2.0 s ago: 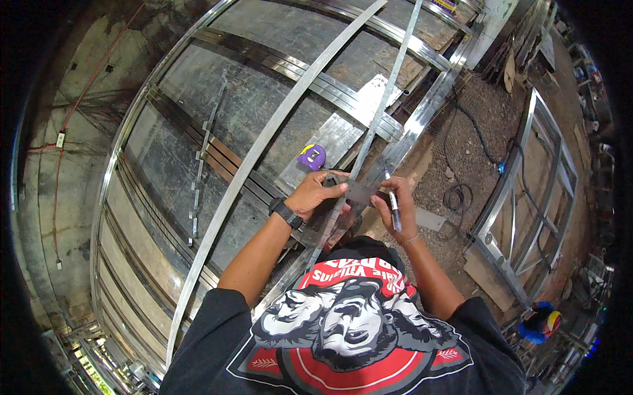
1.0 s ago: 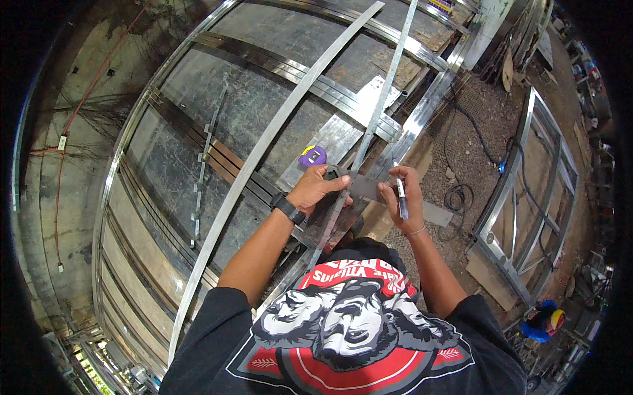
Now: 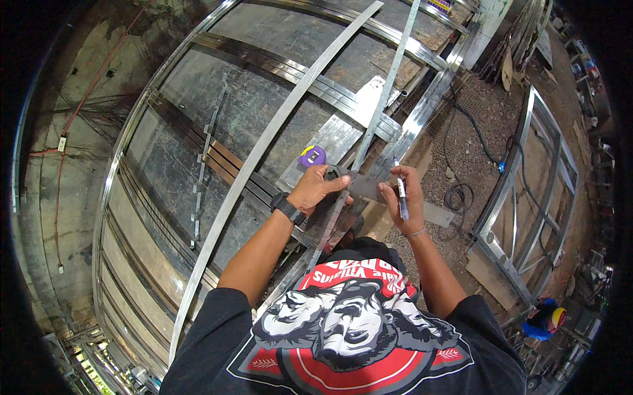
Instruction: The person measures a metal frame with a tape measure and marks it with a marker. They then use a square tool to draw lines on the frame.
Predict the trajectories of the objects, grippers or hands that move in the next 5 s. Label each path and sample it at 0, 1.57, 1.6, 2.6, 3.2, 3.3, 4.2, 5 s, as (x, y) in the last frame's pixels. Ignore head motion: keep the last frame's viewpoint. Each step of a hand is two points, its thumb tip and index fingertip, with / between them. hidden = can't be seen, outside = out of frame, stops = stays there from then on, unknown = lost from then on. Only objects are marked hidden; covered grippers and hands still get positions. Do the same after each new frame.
white marker pen: (402, 193) (402, 195) (400, 195) (403, 189) (403, 189) (403, 188) (397, 175) (400, 186)
right hand: (382, 186)/(393, 173) (389, 184)/(393, 174) (388, 184)/(392, 175) (387, 178)/(394, 168) (388, 177)/(393, 167) (388, 176)/(394, 166) (377, 171)/(372, 164) (383, 176)/(387, 164)

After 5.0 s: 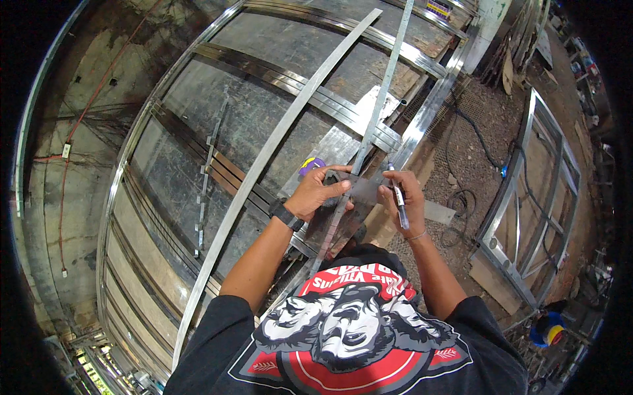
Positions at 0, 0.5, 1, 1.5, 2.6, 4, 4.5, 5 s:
white marker pen: (399, 197) (406, 192) (407, 190) (406, 189) (402, 177) (414, 157) (427, 137) (427, 133)
steel try square: (368, 191) (372, 183) (371, 181) (372, 180) (365, 179) (376, 150) (389, 132) (388, 128)
long narrow metal strip with marks: (370, 131) (372, 128) (371, 126) (372, 125) (372, 123) (374, 96) (382, 80) (381, 78)
left hand: (348, 184)/(349, 174) (350, 178)/(353, 171) (350, 175)/(351, 171) (350, 173)/(350, 172) (351, 173)/(350, 171) (355, 153)/(359, 144) (369, 128)/(366, 126) (369, 122)/(364, 122)
right hand: (382, 187)/(386, 175) (386, 181)/(392, 170) (387, 180)/(393, 168) (387, 178)/(393, 165) (379, 172)/(372, 167) (394, 149)/(399, 137) (404, 132)/(408, 122) (404, 127)/(408, 118)

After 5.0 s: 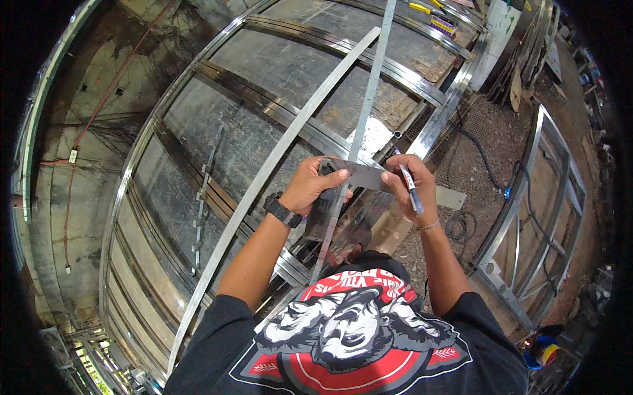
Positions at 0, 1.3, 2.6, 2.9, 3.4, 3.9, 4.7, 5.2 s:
white marker pen: (409, 182) (408, 176) (402, 183) (406, 180) (409, 175) (408, 175) (418, 174) (404, 160)
long narrow metal strip with marks: (363, 121) (363, 119) (365, 119) (364, 115) (363, 111) stops
left hand: (346, 172)/(344, 168) (348, 173)/(344, 168) (347, 173)/(348, 162) (345, 166)/(348, 161) (345, 160)/(347, 157) stops
right hand: (385, 175)/(391, 164) (375, 170)/(375, 165) (384, 173)/(387, 157) (385, 168)/(388, 155) (387, 163)/(390, 151) (386, 161)/(389, 148) (391, 157)/(395, 143) (376, 158)/(373, 148)

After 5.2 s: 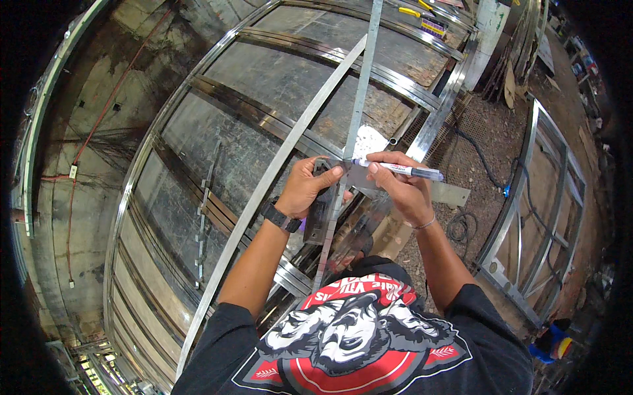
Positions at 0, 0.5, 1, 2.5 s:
white marker pen: (399, 169) (416, 173) (397, 172) (418, 174)
right hand: (371, 169)/(368, 159) (390, 166)/(387, 154) (374, 170)/(382, 149) (393, 162)/(393, 142)

